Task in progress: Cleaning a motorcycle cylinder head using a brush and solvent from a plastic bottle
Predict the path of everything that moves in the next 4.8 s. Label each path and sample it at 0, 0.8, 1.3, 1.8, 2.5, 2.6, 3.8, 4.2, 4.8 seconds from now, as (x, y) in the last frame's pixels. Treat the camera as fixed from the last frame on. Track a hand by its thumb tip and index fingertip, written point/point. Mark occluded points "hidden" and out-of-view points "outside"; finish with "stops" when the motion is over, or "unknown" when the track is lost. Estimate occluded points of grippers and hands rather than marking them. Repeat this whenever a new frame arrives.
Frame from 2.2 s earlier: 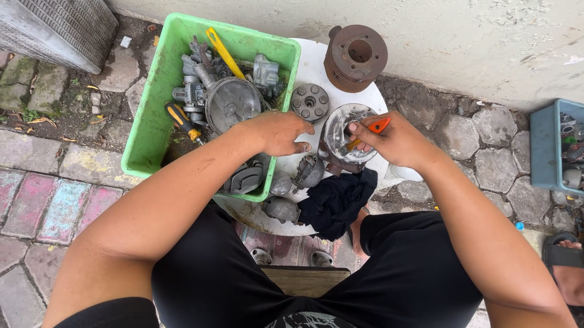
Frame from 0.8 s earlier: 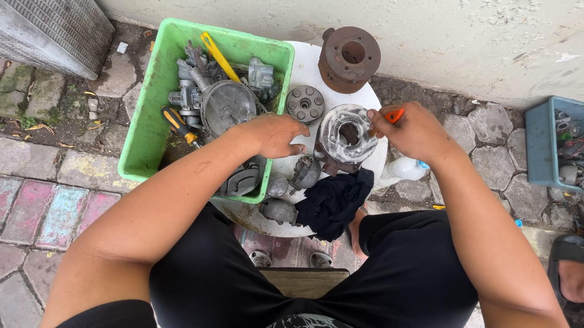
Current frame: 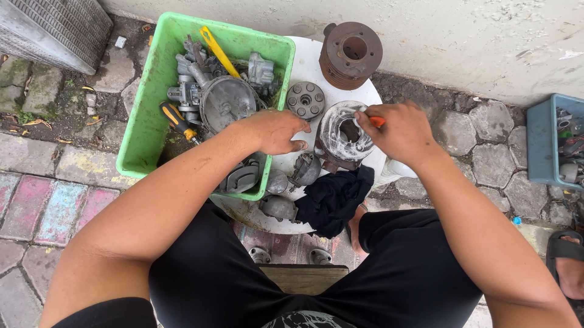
orange-handled paintbrush: (370, 121) (369, 119) (371, 140) (366, 137) (366, 134) (366, 135) (370, 118) (353, 123) (358, 115)
right hand: (358, 117)/(364, 127) (356, 118)/(363, 127) (362, 142)/(360, 132) (360, 143)/(358, 137) (357, 136)/(356, 131) (358, 135)/(359, 131) (360, 121)/(365, 122) (346, 127)/(353, 128) (348, 120)/(355, 122)

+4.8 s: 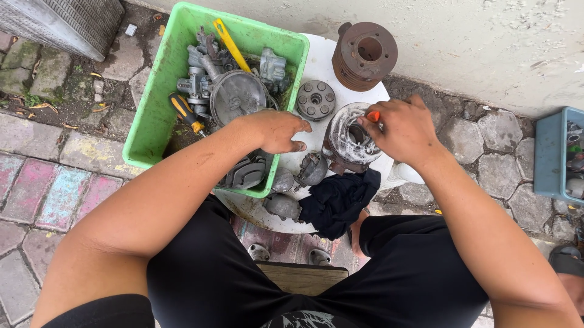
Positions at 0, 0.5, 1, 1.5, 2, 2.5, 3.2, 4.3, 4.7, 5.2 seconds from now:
orange-handled paintbrush: (371, 118) (401, 123) (394, 135) (417, 117) (434, 116) (390, 114) (365, 121) (392, 103) (391, 108) (396, 122)
rusty finned engine cylinder: (353, 138) (353, 138) (353, 138) (353, 138) (361, 133) (359, 138) (354, 160) (355, 129) (357, 122) (361, 133)
left hand: (305, 145)/(305, 131) (307, 146)/(306, 130) (308, 145)/(306, 130) (342, 156)/(341, 140) (383, 161)/(385, 134) (383, 172)/(386, 155) (384, 186)/(372, 174) (367, 149)/(334, 133) (361, 148)/(334, 126) (375, 156)/(360, 116)
right hand: (361, 123)/(368, 125) (389, 127)/(393, 128) (380, 140)/(382, 141) (409, 119)/(416, 119) (422, 120)/(426, 120) (381, 111)/(380, 120) (354, 124)/(362, 129) (383, 118)/(393, 111) (384, 122)/(387, 114) (383, 138)/(384, 125)

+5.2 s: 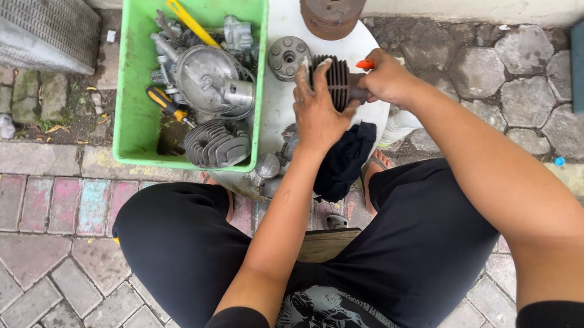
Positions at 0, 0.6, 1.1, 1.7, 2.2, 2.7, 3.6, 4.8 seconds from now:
orange-handled paintbrush: (372, 64) (388, 61) (387, 72) (362, 67) (376, 79) (391, 88) (344, 33) outside
rusty finned engine cylinder: (336, 85) (346, 91) (331, 82) (314, 84) (338, 88) (343, 90) (322, 69) (322, 69)
plastic solvent bottle with blue cap: (401, 125) (401, 125) (401, 125) (401, 125) (401, 125) (401, 125) (412, 117) (418, 21)
left hand: (355, 106)/(327, 65) (343, 112)/(350, 69) (329, 105)/(335, 59) (312, 111)/(317, 62) (336, 113)/(351, 68) (339, 114)/(355, 73) (344, 65)/(340, 71) (273, 94)/(240, 51)
right hand: (361, 84)/(362, 71) (375, 78)/(378, 63) (377, 62)/(373, 76) (351, 56)/(353, 74) (366, 73)/(370, 86) (378, 88)/(382, 98) (423, 127)/(428, 92) outside

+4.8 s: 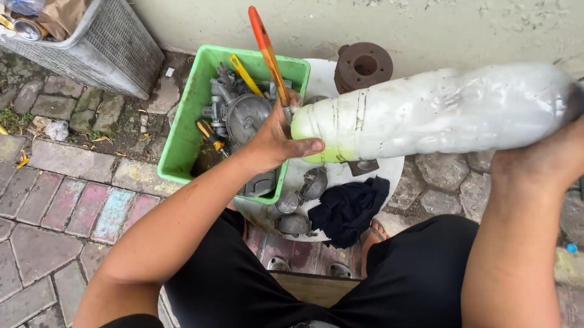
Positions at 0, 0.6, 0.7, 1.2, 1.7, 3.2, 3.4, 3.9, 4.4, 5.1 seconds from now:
orange-handled paintbrush: (273, 66) (224, 61) (203, 57) (211, 54) (286, 81) (363, 187) (360, 188) (358, 189) stops
plastic solvent bottle with blue cap: (433, 114) (466, 63) (477, 54) (489, 82) (402, 135) (424, 223) (421, 226) (417, 228) (418, 230) (418, 234)
left hand: (317, 148)/(297, 113) (277, 88)/(277, 78) (261, 79)/(267, 68) (262, 82)/(249, 79) (308, 140)/(297, 126) (418, 209)/(405, 196) (412, 210)/(397, 195) (410, 209)/(397, 197) (409, 207)/(397, 195) (411, 209)/(401, 199)
right hand: outside/(579, 62) (548, 67)/(552, 73) (543, 67)/(555, 66) (552, 77)/(580, 59) (441, 115)/(510, 73) (428, 247)/(424, 227) (422, 246)/(419, 225) (418, 245)/(416, 231) (417, 246)/(418, 236) (418, 250)/(419, 242)

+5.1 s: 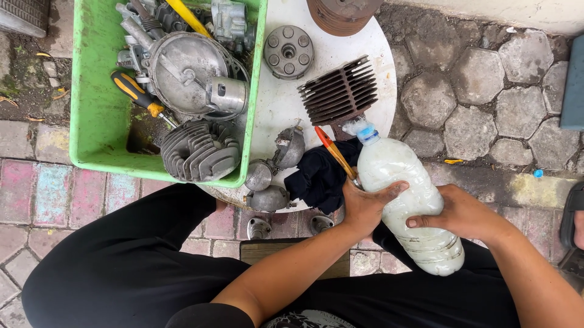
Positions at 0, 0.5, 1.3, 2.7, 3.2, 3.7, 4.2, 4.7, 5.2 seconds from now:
orange-handled paintbrush: (337, 155) (333, 156) (331, 151) (309, 151) (337, 147) (427, 134) (434, 125) (449, 103) (411, 148)
plastic solvent bottle with blue cap: (408, 202) (406, 202) (406, 200) (379, 203) (397, 191) (457, 155) (427, 111) (428, 118) (428, 118)
left hand: (406, 187)/(392, 169) (399, 183)/(381, 166) (397, 181)/(375, 164) (381, 184)/(349, 170) (403, 184)/(371, 168) (457, 177)/(426, 153) (428, 169)/(413, 163) (413, 151)/(406, 140) (324, 158)/(319, 105)
right hand: (408, 225)/(408, 211) (405, 218)/(409, 213) (407, 204)/(436, 218) (379, 211)/(406, 230) (401, 202)/(408, 196) (472, 157)/(489, 142) (429, 116)/(441, 95) (518, 96)/(434, 94) (401, 156)/(397, 153)

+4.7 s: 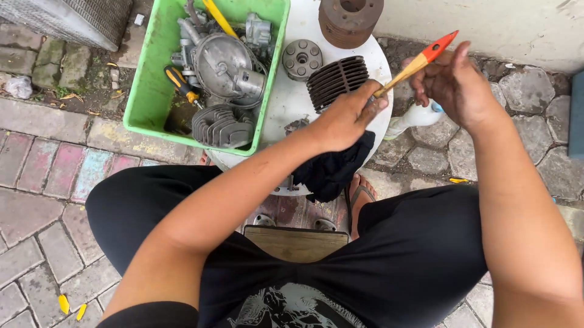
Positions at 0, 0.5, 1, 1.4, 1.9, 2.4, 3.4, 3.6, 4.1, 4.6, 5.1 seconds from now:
orange-handled paintbrush: (411, 68) (383, 104) (371, 114) (384, 105) (388, 109) (369, 116) (327, 144) (320, 143) (326, 146) stops
left hand: (385, 107)/(383, 104) (316, 110)/(315, 73) (305, 112)/(324, 88) (321, 105)/(340, 68) (337, 97)/(347, 68) (328, 88)/(347, 68) (328, 93)/(345, 71) stops
right hand: (454, 54)/(403, 68) (376, 111)/(373, 110) (367, 115)/(361, 110) (381, 111)/(378, 103) (384, 113)/(379, 109) (364, 115)/(364, 113) (323, 147)/(327, 139) (317, 148)/(320, 143) (322, 150)/(324, 140) stops

